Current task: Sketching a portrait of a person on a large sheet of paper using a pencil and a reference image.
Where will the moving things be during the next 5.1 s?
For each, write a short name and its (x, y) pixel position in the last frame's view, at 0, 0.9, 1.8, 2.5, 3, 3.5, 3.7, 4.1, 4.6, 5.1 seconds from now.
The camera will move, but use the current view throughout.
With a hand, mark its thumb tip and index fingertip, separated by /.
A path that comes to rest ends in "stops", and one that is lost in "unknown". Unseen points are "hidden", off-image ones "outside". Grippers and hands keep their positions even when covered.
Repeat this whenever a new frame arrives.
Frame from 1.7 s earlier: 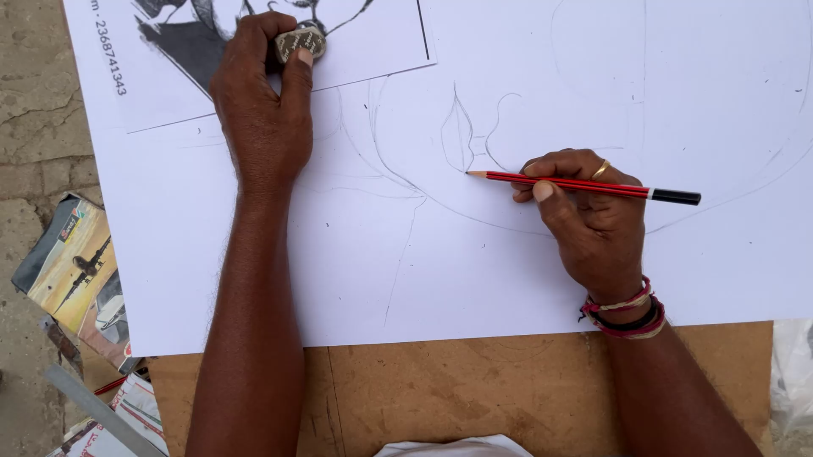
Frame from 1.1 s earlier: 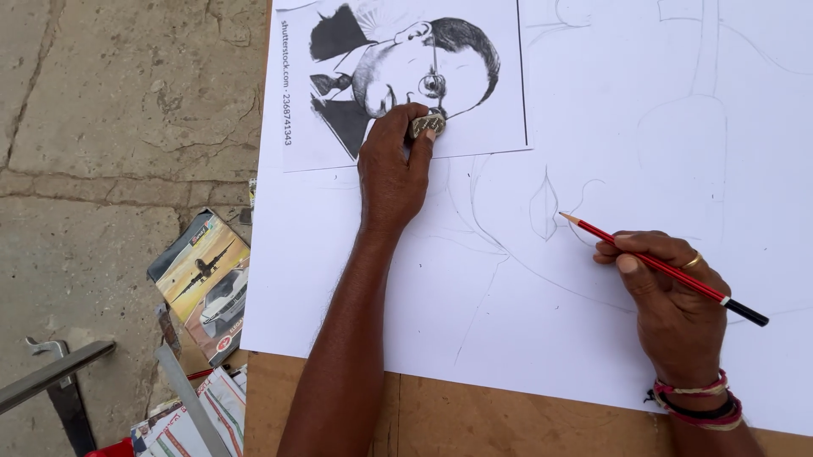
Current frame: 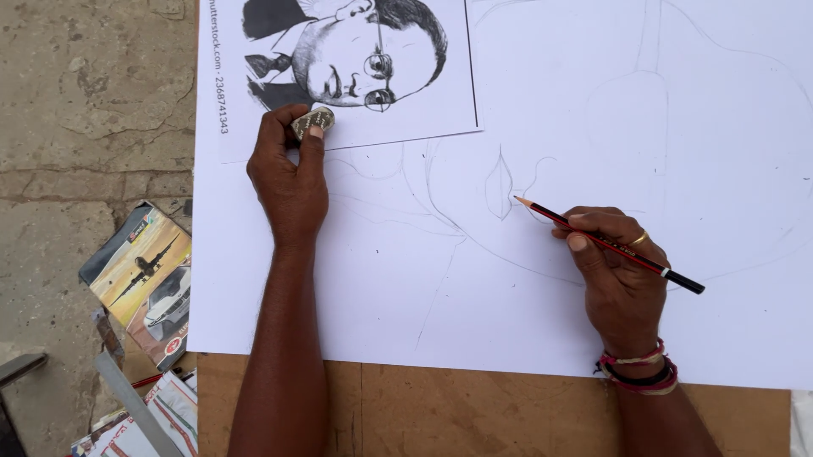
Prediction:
red and black pencil: (610, 244) (604, 249) (616, 241) (618, 239) (663, 291) (711, 347) (731, 370) (590, 284) (586, 273) (588, 275)
worn eraser in patterned sleeve: (313, 122) (307, 123) (308, 121) (311, 125) (311, 132) (318, 131) (329, 129) stops
large white drawing sheet: (533, 165) (533, 165) (533, 165) (533, 165) (500, 166) (477, 215) stops
printed reference portrait: (340, 57) (340, 57) (340, 57) (340, 57) (335, 96) (354, 138) (365, 133) stops
left hand: (315, 128)/(308, 114) (309, 130)/(302, 115) (309, 132)/(305, 119) (310, 135)/(307, 122) (311, 137)/(305, 124) (315, 141)/(315, 126) (326, 135)/(326, 122) (333, 130)/(334, 135) (326, 129)/(322, 113) (330, 130)/(325, 114)
right hand: (573, 235)/(574, 221) (565, 241)/(564, 232) (580, 232)/(580, 223) (582, 230)/(580, 222) outside outside (698, 350)/(689, 319) (565, 279)/(557, 267) (554, 271)/(548, 258) (559, 275)/(552, 262)

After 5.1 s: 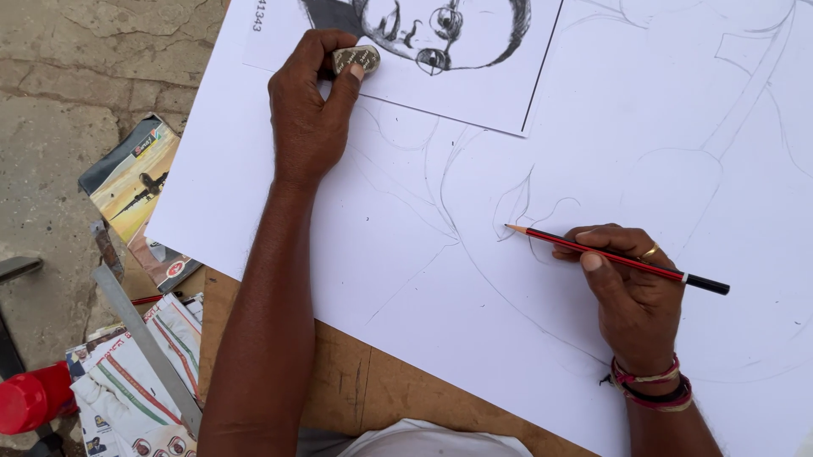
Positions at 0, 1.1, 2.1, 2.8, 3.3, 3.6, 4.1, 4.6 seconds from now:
red and black pencil: (617, 258) (610, 259) (625, 209) (625, 210) (620, 226) (616, 240) (601, 260) (605, 258)
worn eraser in patterned sleeve: (357, 58) (352, 57) (344, 63) (345, 59) (345, 55) (345, 55) (343, 56) (336, 65)
left hand: (357, 66)/(353, 46) (345, 60)/(346, 51) (344, 70)/(341, 50) (342, 70)/(344, 54) (342, 66)/(344, 55) (343, 63)/(341, 51) (341, 64)/(340, 49) (336, 72)/(335, 54)
right hand: (586, 255)/(580, 240) (584, 252)/(579, 240) (602, 201)/(597, 191) (603, 199)/(597, 192) (595, 217)/(588, 209) (591, 231)/(585, 223) (576, 252)/(569, 243) (584, 254)/(579, 243)

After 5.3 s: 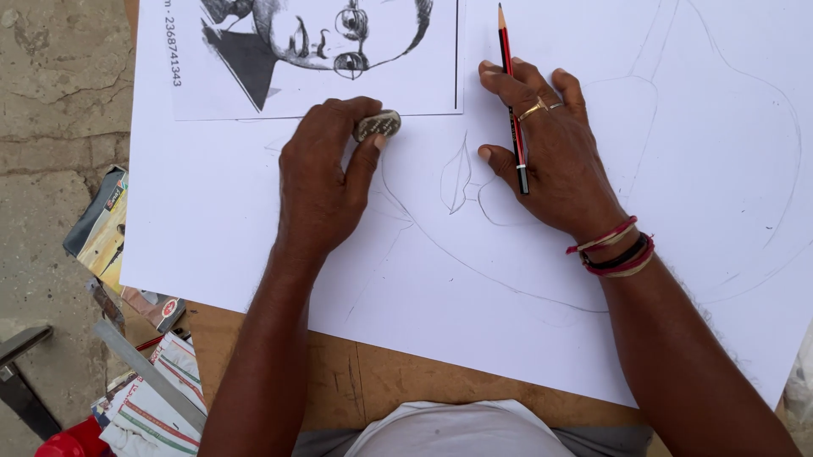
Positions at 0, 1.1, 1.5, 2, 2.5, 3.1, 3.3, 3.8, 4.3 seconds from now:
red and black pencil: (513, 99) (489, 102) (486, 102) (483, 91) (479, 90) (520, 284) (627, 167) (605, 197) (585, 226)
worn eraser in patterned sleeve: (377, 126) (446, 176) (431, 200) (439, 221) (396, 144) (335, 70) (334, 73) (342, 70) (354, 53)
large white drawing sheet: (489, 140) (489, 140) (489, 140) (489, 140) (489, 140) (489, 140) (489, 140) (491, 152) (462, 167)
printed reference portrait: (315, 38) (315, 38) (315, 38) (315, 38) (315, 38) (315, 38) (315, 38) (314, 63) (362, 64)
left hand: (379, 133)/(377, 109) (440, 186)/(438, 168) (428, 217)/(421, 201) (436, 232)/(429, 222) (400, 156)/(392, 142) (329, 79)/(321, 62) (329, 76)/(321, 61) (339, 73)/(330, 60) (348, 57)/(338, 55)
right hand: (482, 149)/(491, 74) (466, 132)/(462, 73) (464, 137)/(460, 74) (466, 132)/(457, 70) (464, 135)/(454, 75) (489, 318)/(473, 280) (589, 175)/(597, 155) outside (573, 228)/(553, 200)

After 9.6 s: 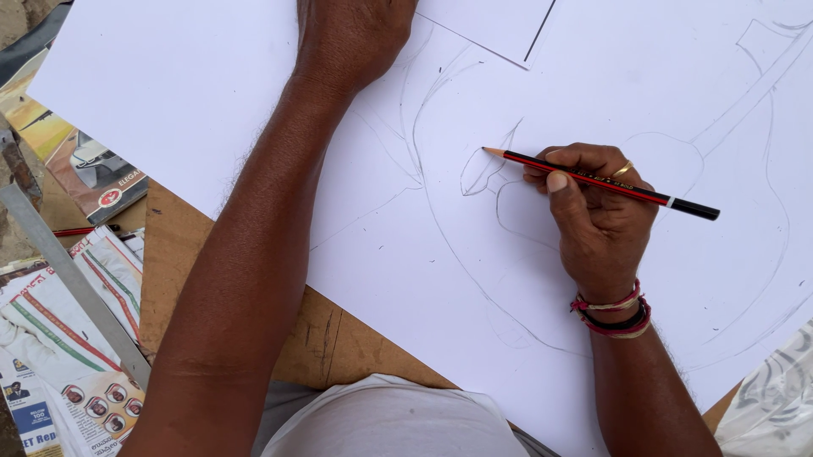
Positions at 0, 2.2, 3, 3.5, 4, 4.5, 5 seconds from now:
red and black pencil: (601, 182) outside (607, 79) (612, 73) (635, 77) (630, 77) (597, 85)
worn eraser in patterned sleeve: hidden (314, 70) (293, 50) (295, 45) (199, 33) (223, 76) (226, 88)
printed reference portrait: (470, 15) outside outside outside outside stops
right hand: (557, 170)/(555, 159) outside (572, 59)/(566, 49) (576, 55)/(573, 46) (600, 53)/(601, 48) (588, 57)/(588, 57) (559, 66)/(556, 60)

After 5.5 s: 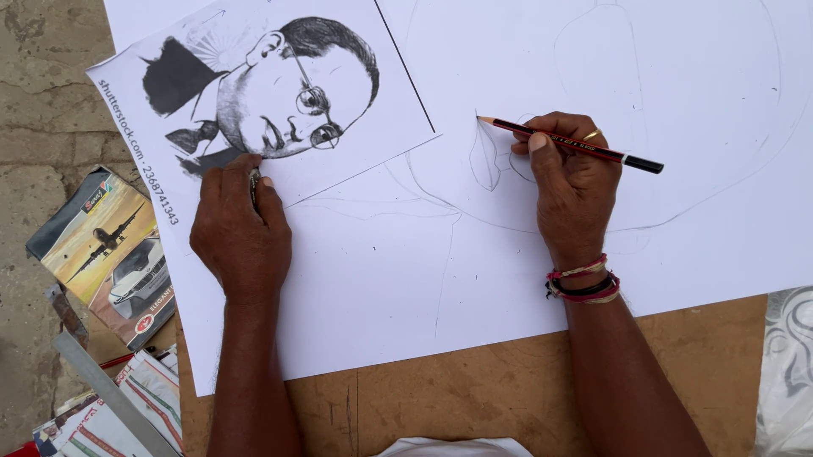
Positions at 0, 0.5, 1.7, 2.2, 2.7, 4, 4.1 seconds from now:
red and black pencil: (569, 142) (572, 154) (568, 177) (569, 189) (574, 201) (591, 211) (604, 209)
right hand: (537, 133)/(533, 126) (539, 142)/(535, 136) (533, 168)/(527, 160) (534, 181)/(529, 172) (539, 193)/(534, 183) (555, 203)/(551, 193) (574, 201)/(569, 192)

